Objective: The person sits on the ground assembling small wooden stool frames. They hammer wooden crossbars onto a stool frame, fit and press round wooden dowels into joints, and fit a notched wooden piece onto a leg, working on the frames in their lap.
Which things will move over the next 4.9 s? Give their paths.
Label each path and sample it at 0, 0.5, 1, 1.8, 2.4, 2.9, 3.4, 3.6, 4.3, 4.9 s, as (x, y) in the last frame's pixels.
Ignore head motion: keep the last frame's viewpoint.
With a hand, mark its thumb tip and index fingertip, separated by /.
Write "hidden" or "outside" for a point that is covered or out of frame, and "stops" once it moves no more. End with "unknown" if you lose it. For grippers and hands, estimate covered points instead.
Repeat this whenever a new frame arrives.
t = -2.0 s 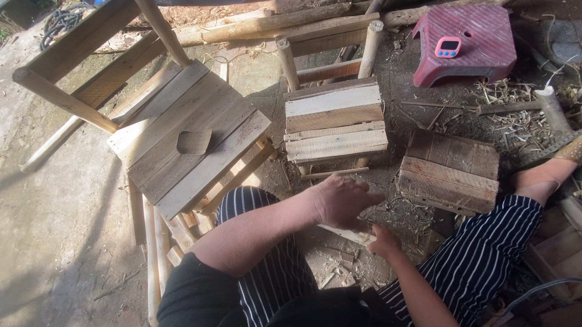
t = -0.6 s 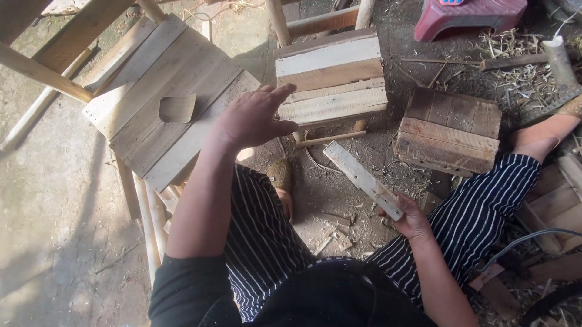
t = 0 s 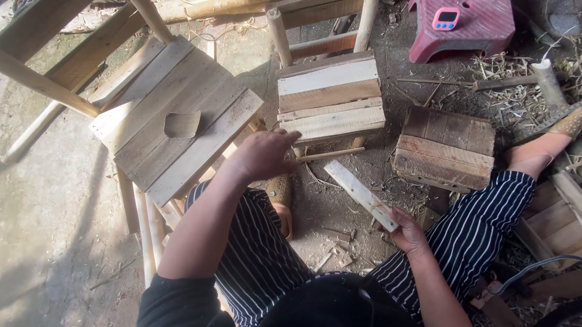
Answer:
short pale flat wooden plank: (361, 195) (365, 207) (367, 186) (362, 162) (365, 167) (359, 208) (370, 188) (379, 169) (392, 70) (395, 64)
left hand: (299, 165)/(297, 137) (328, 201)/(325, 174) (328, 166)/(331, 159) (309, 146)/(307, 152) (315, 163)/(313, 166) (327, 203)/(321, 196) (345, 163)/(341, 154) (368, 128)/(359, 126) (339, 225)/(344, 204) (335, 225)/(341, 205)
right hand: (391, 212)/(387, 206) (407, 211)/(392, 207) (411, 200)/(396, 193) (420, 173)/(415, 161) (429, 174)/(425, 163) (389, 213)/(395, 209) (390, 207)/(394, 196) (383, 199)/(392, 193) (387, 116)/(397, 126) (390, 110)/(397, 119)

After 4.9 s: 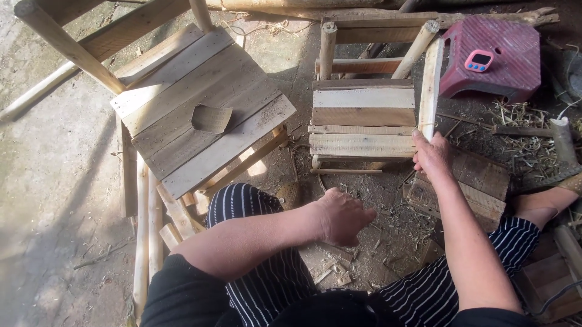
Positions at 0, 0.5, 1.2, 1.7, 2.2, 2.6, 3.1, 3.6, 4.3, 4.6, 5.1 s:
short pale flat wooden plank: (430, 89) (430, 88) (432, 87) (427, 88) (429, 88) (428, 86) (429, 87) (427, 86) (426, 84) (427, 88) (418, 182)
left hand: (351, 241)/(359, 221) (347, 239)/(354, 223) (348, 238)/(356, 220) (350, 238)/(358, 219) (351, 239)/(359, 221) (350, 237)/(361, 222) (353, 241)/(363, 222) (352, 241)/(363, 224) (353, 244)/(360, 227) (354, 237)/(360, 224) (315, 140)/(301, 114)
right hand: (417, 133)/(420, 143) (419, 128)/(421, 138) (416, 130)/(420, 139) (412, 131)/(416, 136) (413, 129)/(417, 136) (413, 128)/(417, 136) (412, 127)/(415, 134) (410, 126)/(417, 134) (408, 125)/(412, 129) (419, 120)/(418, 122) (419, 201)/(415, 204)

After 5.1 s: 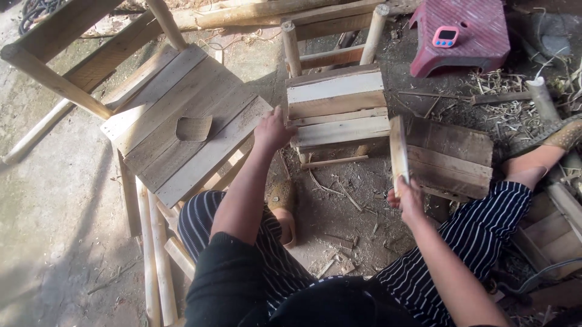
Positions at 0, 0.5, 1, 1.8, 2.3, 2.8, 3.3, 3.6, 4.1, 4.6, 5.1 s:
short pale flat wooden plank: (399, 156) (376, 205) (375, 211) (374, 210) (373, 210) (373, 208) (368, 209) (366, 208) (367, 211) (363, 206) (363, 206)
small wooden chair with striped slat seat: (336, 105) (328, 108) (324, 84) (321, 71) (323, 75) (327, 93) (326, 106) (325, 105) (326, 109) (329, 107) (333, 106)
left hand: (294, 130)/(279, 108) (290, 131)/(287, 127) (284, 99)/(283, 106) (287, 83)/(285, 95) (286, 90)/(271, 114) (292, 116)/(290, 127) (290, 128)/(285, 141) (294, 128)/(295, 138) (311, 131)/(313, 136) (294, 134)/(290, 142) (301, 131)/(295, 134)
right hand: (403, 174)/(400, 178) (378, 221)/(382, 222) (371, 225)/(385, 219) (364, 235)/(372, 223) (363, 236)/(370, 225) (363, 236)/(370, 225) (359, 237)/(365, 228) (356, 235)/(363, 227) (359, 231)/(368, 222) (379, 176)/(387, 171) (370, 127)/(376, 129)

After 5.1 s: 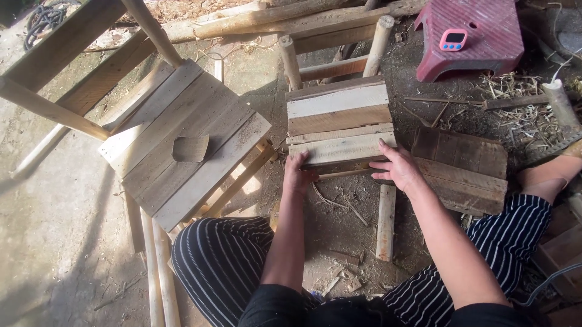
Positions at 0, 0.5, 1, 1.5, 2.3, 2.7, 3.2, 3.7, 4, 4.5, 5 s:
small wooden chair with striped slat seat: (339, 121) (340, 103) (280, 38) (261, 41) (316, 57) stops
curled square of sandpaper: (190, 148) (190, 148) (190, 148) (190, 148) (190, 148) (190, 148) (190, 148) (190, 148) (190, 148) (190, 148) (202, 143)
left hand: (306, 148)/(301, 150) (335, 137)/(320, 137) (282, 90)/(277, 96) (277, 91)/(269, 102) (342, 163)/(333, 164) (379, 192)/(368, 188) (389, 208)/(377, 199) (387, 210)/(377, 202) (384, 211)/(374, 204) (378, 128)/(374, 110) (217, 149)/(202, 131)
right hand: (380, 141)/(386, 140) (403, 139)/(397, 139) (360, 69)/(362, 64) (368, 158)/(369, 152) (466, 233)/(478, 226) (454, 229)/(467, 224) (424, 201)/(427, 196) (437, 193)/(430, 185) (450, 190)/(430, 183) (473, 190)/(456, 183) (402, 222)/(407, 215)

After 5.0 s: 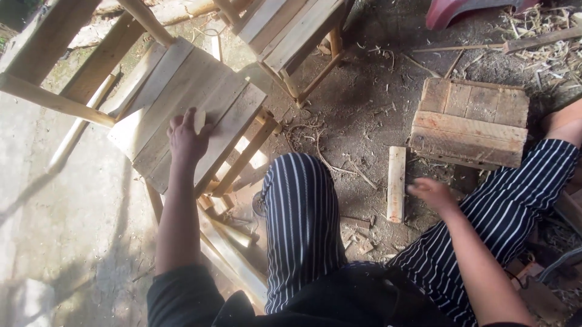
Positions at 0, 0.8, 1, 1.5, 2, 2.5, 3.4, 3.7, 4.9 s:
curled square of sandpaper: (195, 121) (211, 224) (215, 247) (223, 300) (223, 300) hidden hidden hidden hidden
pale peeled round dowel: (233, 233) (233, 233) (233, 233) (233, 233) (233, 233) (233, 233) (264, 213) (326, 156) (359, 151)
brown round dowel: hidden hidden hidden (200, 201) (200, 201) (200, 201) (200, 201) (200, 201) (219, 210)
long narrow wooden slat with dark marks: (214, 234) (214, 234) (214, 234) (214, 234) (202, 239) (199, 285) (178, 267) stops
left hand: (209, 126)/(192, 108) (235, 218)/(235, 205) (232, 259)/(215, 238) (261, 251)/(240, 243) (237, 254)/(238, 254) (225, 288)/(202, 297) (279, 244)/(264, 225) (302, 190)/(300, 172) (249, 230)/(245, 231)
right hand: (409, 186)/(416, 178) (382, 219)/(379, 213) (388, 213)/(380, 207) (408, 210)/(409, 197) (431, 202)/(434, 194) (427, 205)/(431, 198) (394, 200)/(393, 187) (358, 170)/(353, 159) (397, 138)/(389, 137)

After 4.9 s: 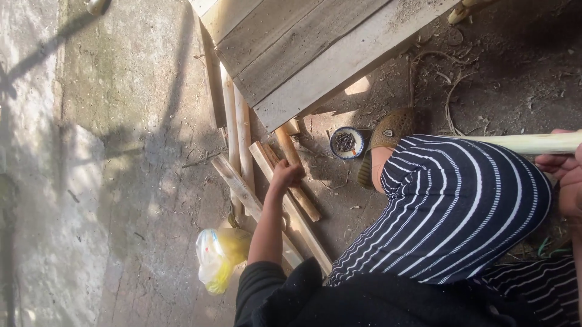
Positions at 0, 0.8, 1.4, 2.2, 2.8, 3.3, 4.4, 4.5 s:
pale peeled round dowel: (518, 144) outside (575, 136) (529, 140) (484, 157) (478, 166) (502, 146) (496, 144)
brown round dowel: (287, 148) (380, 155) (568, 100) (555, 126) (490, 113) (546, 114) hidden hidden
left hand: (303, 168)/(297, 166) (349, 193)/(352, 176) (426, 154)/(440, 134) (419, 164)/(441, 148) (400, 157)/(413, 144) (430, 140)/(445, 134) (256, 212)/(259, 211) (279, 213)/(268, 205)
right hand: outside/(558, 131) outside outside outside (495, 111)/(509, 109) (500, 83)/(513, 94) (504, 137)/(500, 139) (503, 144)/(500, 144)

